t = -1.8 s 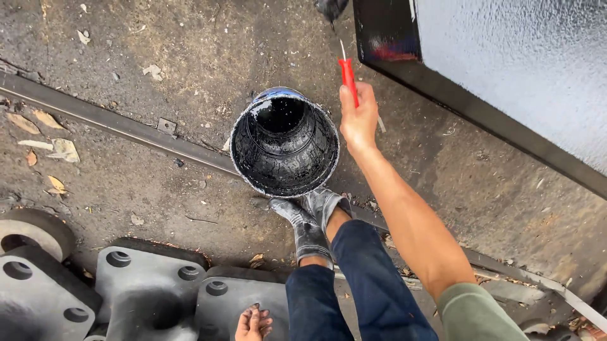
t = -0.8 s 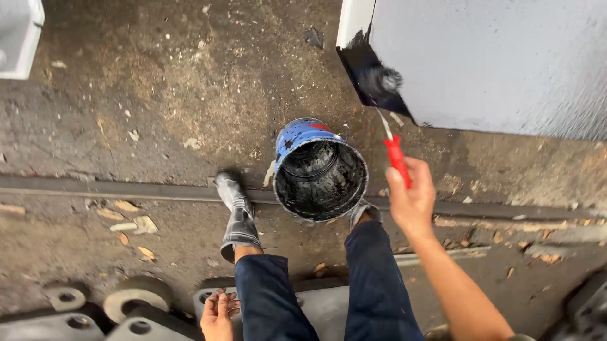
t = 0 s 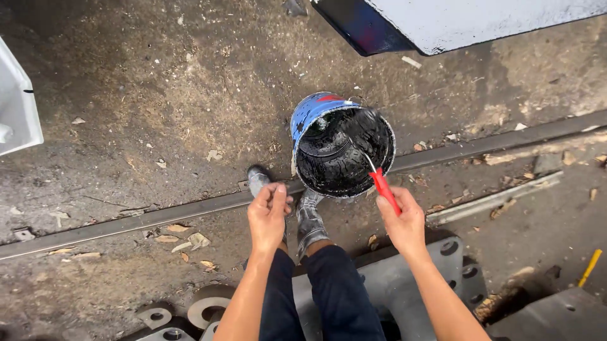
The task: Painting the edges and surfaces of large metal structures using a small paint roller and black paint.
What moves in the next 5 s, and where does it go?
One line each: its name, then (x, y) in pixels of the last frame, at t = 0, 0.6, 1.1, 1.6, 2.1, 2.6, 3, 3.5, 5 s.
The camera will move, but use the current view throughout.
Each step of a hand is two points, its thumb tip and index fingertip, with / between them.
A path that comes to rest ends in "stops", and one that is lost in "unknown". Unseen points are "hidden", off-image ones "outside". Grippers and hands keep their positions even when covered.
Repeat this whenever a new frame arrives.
small paint roller with red handle: (374, 169) (356, 87) (268, 178) (40, 173) outside outside outside outside (78, 137)
left hand: (281, 188)/(286, 188) (244, 265)/(250, 266) (228, 321)/(230, 318) (143, 332)/(140, 324) outside outside outside outside outside
right hand: (380, 196)/(384, 189) (366, 115)/(368, 109) (296, 197)/(291, 194) (63, 228)/(70, 194) (29, 299)/(28, 272) outside/(14, 224) outside outside (118, 164)/(98, 138)

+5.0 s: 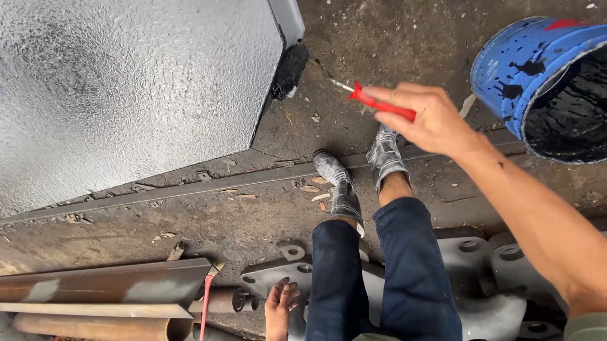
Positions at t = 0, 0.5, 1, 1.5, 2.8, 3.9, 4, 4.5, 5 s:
small paint roller with red handle: (347, 88) (337, 92) (323, 103) (314, 130) (293, 155) (285, 211) (306, 216) (290, 204) (344, 154)
left hand: (286, 285)/(288, 277) (299, 280)/(301, 272) (281, 276)/(284, 267) (261, 276)/(264, 269) (285, 294)/(288, 286) (285, 289)/(288, 280) (284, 288)/(288, 279) (282, 292)/(287, 285) (277, 290)/(281, 283)
right hand: (381, 117)/(368, 89) (352, 130)/(353, 104) (326, 145)/(333, 120) (312, 157)/(322, 136) (309, 186)/(307, 161) (303, 257)/(301, 218) (317, 265)/(320, 223) (295, 247)/(296, 222) (338, 202)/(353, 170)

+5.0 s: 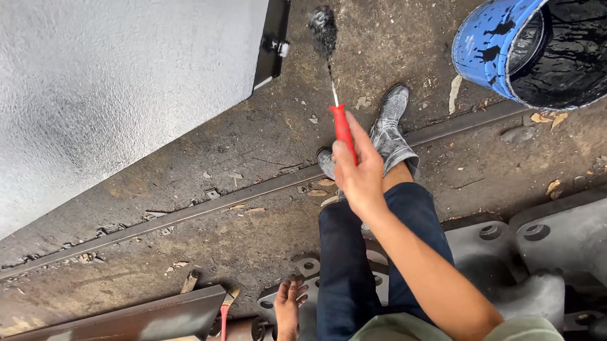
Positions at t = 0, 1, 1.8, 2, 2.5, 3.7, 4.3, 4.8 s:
small paint roller with red handle: (336, 99) (348, 92) (350, 77) (353, 64) (324, 20) outside outside outside
left hand: (292, 283)/(295, 277) (316, 269)/(316, 262) (307, 274)/(308, 267) (313, 267)/(314, 261) (328, 237)/(330, 232) (353, 173)/(356, 177) (360, 130)/(352, 120) (363, 121)/(356, 108)
right hand: (336, 145)/(347, 115) (359, 136)/(357, 110) (375, 114)/(365, 97) (378, 102)/(374, 76) (358, 53)/(349, 26) (450, 40)/(446, 14) outside outside

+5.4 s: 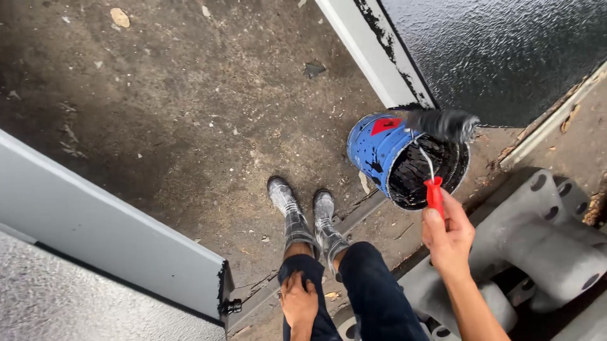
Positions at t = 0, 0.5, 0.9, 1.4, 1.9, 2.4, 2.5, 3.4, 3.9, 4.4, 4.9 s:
small paint roller with red handle: (432, 172) (382, 113) (313, 2) (415, 141) (360, 78) (332, 42) (323, 26) (391, 128) (372, 112) (291, 15) (299, 13)
right hand: (426, 210)/(432, 189) (375, 147)/(381, 130) (313, 46)/(317, 22) (421, 179)/(420, 161) (360, 114)/(363, 96) (327, 76)/(331, 60) (319, 65)/(324, 50) (395, 158)/(400, 148) (372, 142)/(378, 133) (275, 8)/(282, 6) (295, 30)/(304, 24)

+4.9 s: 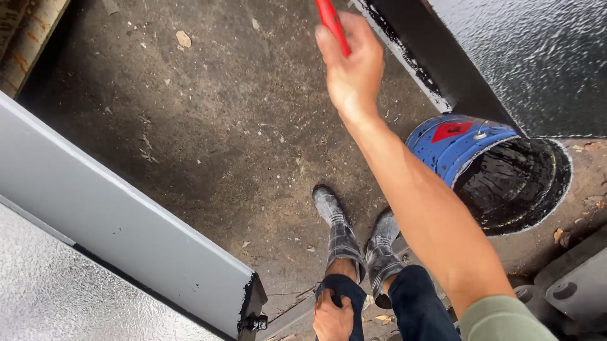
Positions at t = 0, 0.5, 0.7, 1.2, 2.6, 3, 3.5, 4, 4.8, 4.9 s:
small paint roller with red handle: (324, 6) (414, 98) (441, 141) (421, 151) (299, 8) (295, 11) (339, 54) (312, 15) (350, 66) (313, 25)
right hand: (319, 26)/(331, 17) (415, 137)/(421, 127) (445, 178)/(449, 167) (423, 183)/(422, 174) (298, 22)/(297, 22) (304, 40)/(301, 44) (350, 84)/(347, 85) (296, 6)/(307, 13) (359, 101)/(355, 100) (327, 61)/(322, 64)

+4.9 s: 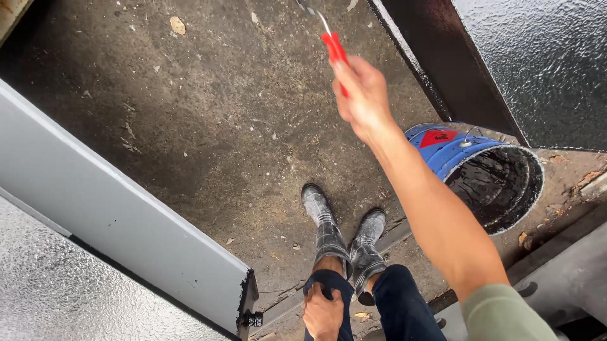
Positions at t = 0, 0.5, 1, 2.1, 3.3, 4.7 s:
small paint roller with red handle: (327, 28) (376, 101) (443, 240) (426, 164) (463, 224) (339, 266)
left hand: (332, 290)/(319, 286) (332, 294)/(320, 291) (345, 303)/(331, 299) (350, 313)/(340, 308) (353, 326)/(335, 315) (358, 327)/(336, 319)
right hand: (339, 65)/(332, 68) (389, 130)/(378, 129) (467, 270)/(456, 259) (430, 178)/(433, 173) (463, 249)/(462, 250) (366, 293)/(351, 274)

